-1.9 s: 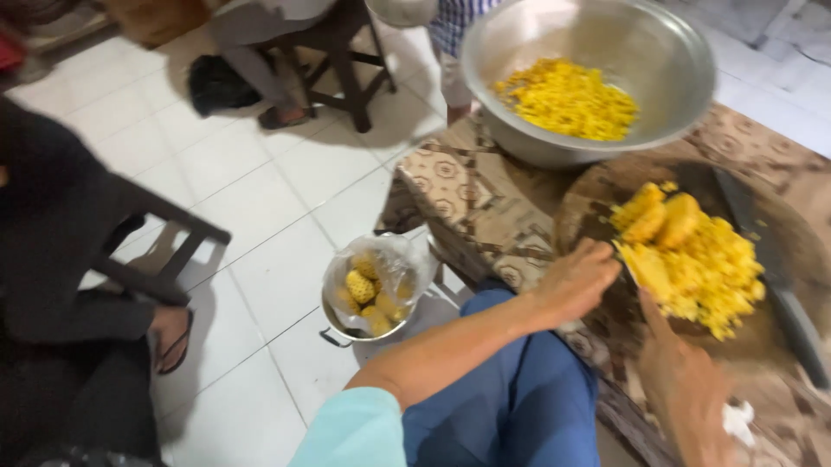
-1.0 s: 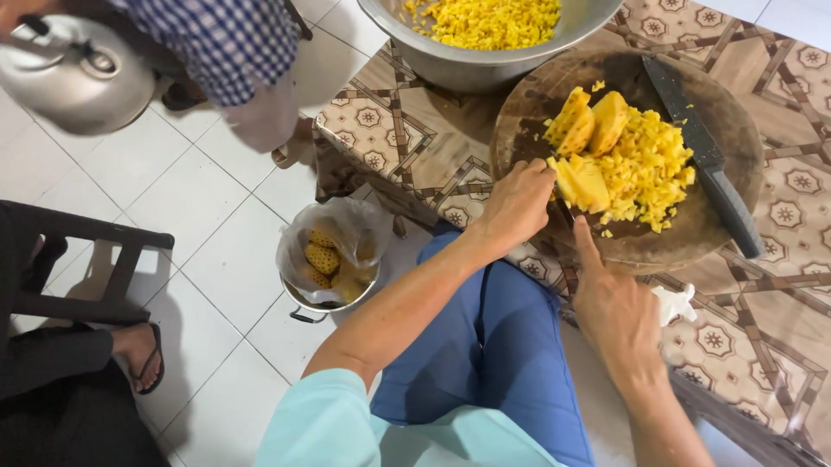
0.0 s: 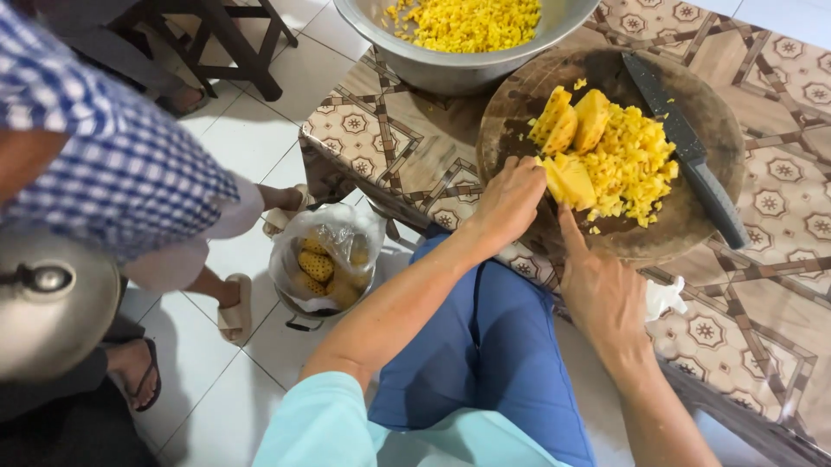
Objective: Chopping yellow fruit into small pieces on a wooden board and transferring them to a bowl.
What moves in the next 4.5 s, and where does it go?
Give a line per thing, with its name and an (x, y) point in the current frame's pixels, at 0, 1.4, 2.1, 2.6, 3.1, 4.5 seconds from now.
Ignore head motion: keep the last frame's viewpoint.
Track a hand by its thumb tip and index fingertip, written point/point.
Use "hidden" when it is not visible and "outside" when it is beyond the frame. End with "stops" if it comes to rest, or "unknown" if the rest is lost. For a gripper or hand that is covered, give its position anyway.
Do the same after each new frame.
small kitchen knife with dark handle: (557, 205) (554, 196) (550, 195) (546, 194) (542, 193) (536, 201)
left hand: (523, 205)/(534, 185) (521, 207)/(532, 185) (517, 203)/(530, 186) (514, 205)/(526, 186) (512, 205)/(521, 189) (500, 198)/(510, 188)
right hand: (581, 253)/(568, 208) (577, 248)/(562, 199) (576, 252)/(560, 199) (570, 250)/(554, 197) (568, 244)/(553, 197) (562, 254)/(547, 208)

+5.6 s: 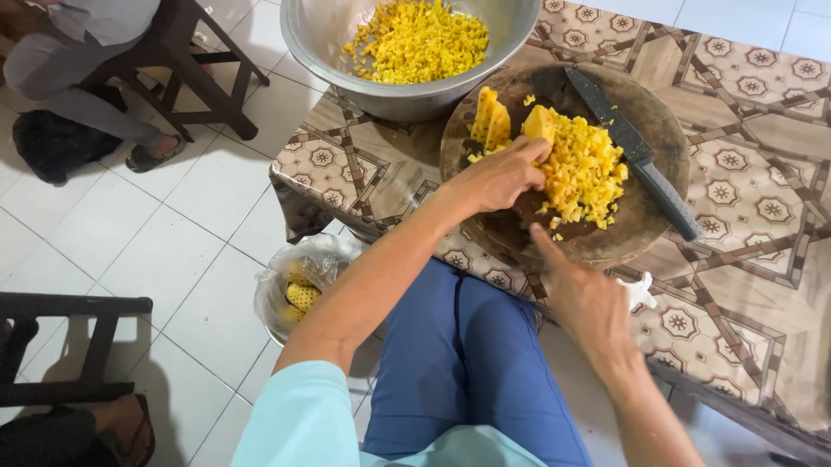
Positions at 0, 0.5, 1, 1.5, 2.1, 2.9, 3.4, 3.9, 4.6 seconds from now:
small kitchen knife with dark handle: (527, 221) (562, 229) (548, 235) (587, 229) (612, 202) (555, 214) (534, 207) (545, 213) (550, 212)
left hand: (525, 189)/(528, 195) (477, 178)/(492, 173) (501, 192)/(491, 180) (500, 198)/(493, 191) (531, 198)/(526, 184) (509, 216)/(502, 205) (517, 206)/(515, 194) (517, 211)/(518, 200) (514, 216)/(525, 196)
right hand: (565, 270)/(541, 231) (595, 266)/(593, 223) (588, 269)/(580, 240) (620, 256)/(614, 233) (640, 218)/(634, 206) (598, 258)/(575, 227) (567, 260)/(544, 215) (575, 262)/(558, 225) (588, 256)/(566, 223)

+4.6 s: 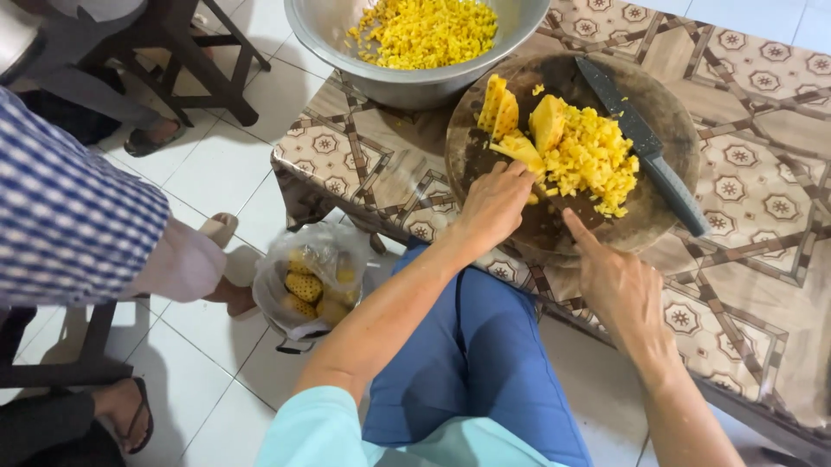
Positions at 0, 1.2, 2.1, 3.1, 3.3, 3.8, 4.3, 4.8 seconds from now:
small kitchen knife with dark handle: (556, 205) (541, 202) (539, 204) (540, 199) (545, 196) (542, 197) (533, 196) (528, 200)
left hand: (518, 208)/(529, 188) (509, 207)/(518, 188) (498, 212)/(509, 190) (505, 205)/(517, 177) (502, 206)/(516, 178) (496, 209)/(508, 180) (497, 209)/(504, 188) (494, 207)/(502, 188)
right hand: (592, 251)/(571, 216) (570, 252)/(550, 212) (576, 251)/(555, 215) (561, 249)/(550, 213) (576, 245)/(562, 212) (568, 246)/(558, 202) (562, 248)/(551, 205) (551, 246)/(539, 207)

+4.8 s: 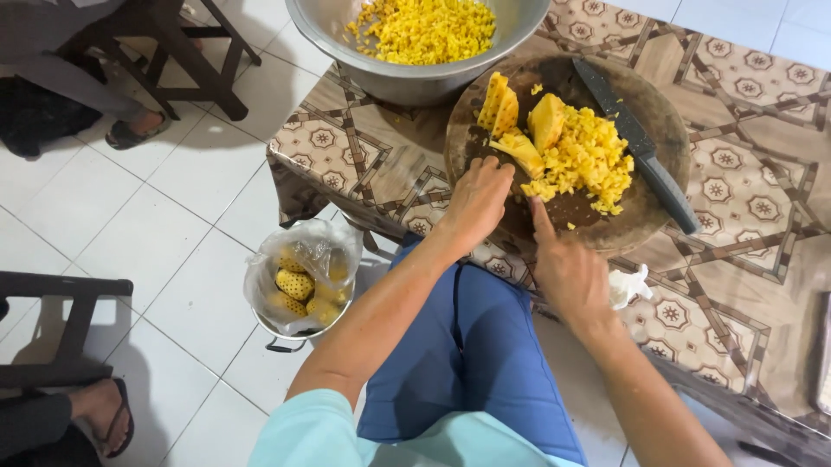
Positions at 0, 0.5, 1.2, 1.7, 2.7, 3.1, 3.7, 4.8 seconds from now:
small kitchen knife with dark handle: (528, 196) (520, 194) (523, 195) (517, 193) (523, 200) (529, 199) (551, 194) (546, 188)
left hand: (493, 203)/(501, 185) (492, 203)/(499, 185) (488, 196)/(492, 188) (490, 203)/(492, 195) (504, 159)/(505, 160) (510, 165)/(524, 156) (508, 199)/(505, 193) (504, 195)/(519, 175)
right hand: (551, 241)/(539, 203) (546, 244)/(530, 202) (538, 234)/(531, 200) (539, 248)/(524, 197) (548, 248)/(530, 206) (549, 246)/(530, 211) (586, 247)/(567, 208) (586, 243)/(565, 199)

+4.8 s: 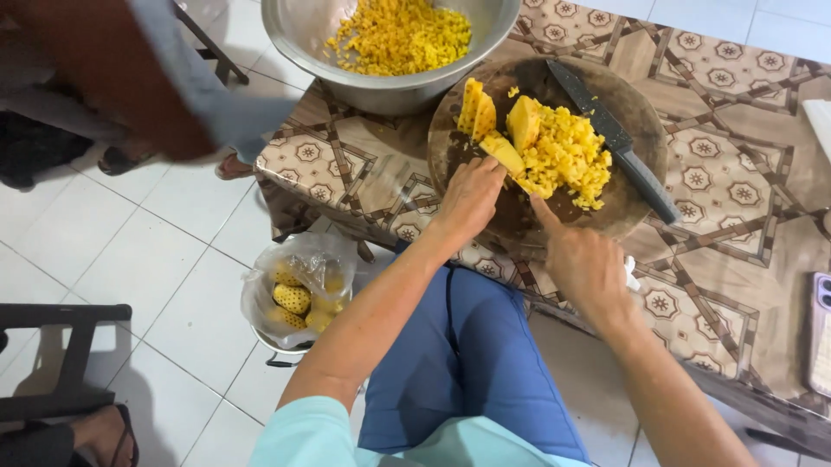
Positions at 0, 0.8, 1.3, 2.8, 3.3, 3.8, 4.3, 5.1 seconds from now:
small kitchen knife with dark handle: (525, 189) (514, 191) (518, 191) (527, 202) (523, 197) (520, 192) (521, 201) (506, 196)
left hand: (488, 199)/(501, 178) (487, 201)/(500, 181) (485, 200)/(496, 181) (478, 202)/(488, 193) (491, 189)/(484, 179) (490, 184)/(485, 167) (489, 204)/(493, 191) (491, 204)/(493, 183)
right hand: (566, 241)/(543, 199) (539, 248)/(521, 201) (553, 239)/(529, 197) (555, 248)/(541, 213) (559, 245)/(543, 211) (554, 242)/(537, 205) (553, 253)/(531, 209) (534, 248)/(515, 208)

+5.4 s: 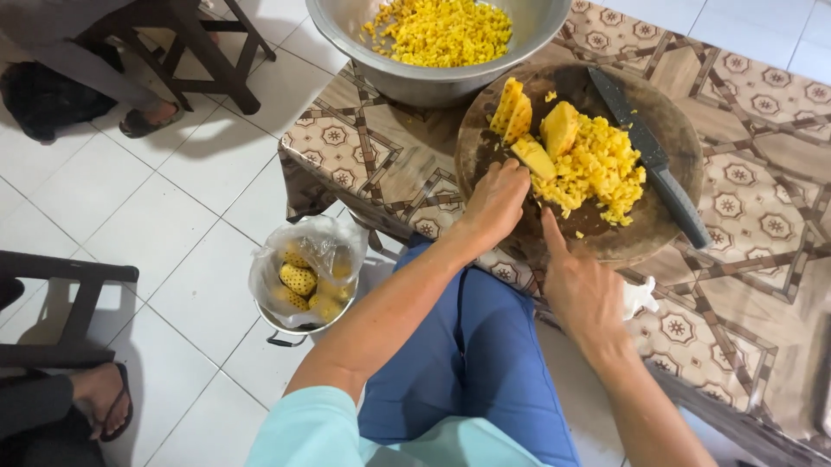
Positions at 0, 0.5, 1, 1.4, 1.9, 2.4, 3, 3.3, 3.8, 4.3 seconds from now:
small kitchen knife with dark handle: (539, 205) (535, 202) (530, 200) (537, 200) (541, 200) (536, 200) (539, 197) (526, 197) (523, 199) (518, 199)
right hand: (562, 261)/(546, 215) (560, 257)/(543, 212) (553, 255)/(538, 212) (565, 253)/(550, 210) (568, 251)/(554, 208) (560, 253)/(547, 207) (567, 251)/(553, 203) (546, 253)/(533, 204) (542, 254)/(529, 205) (539, 259)/(523, 205)

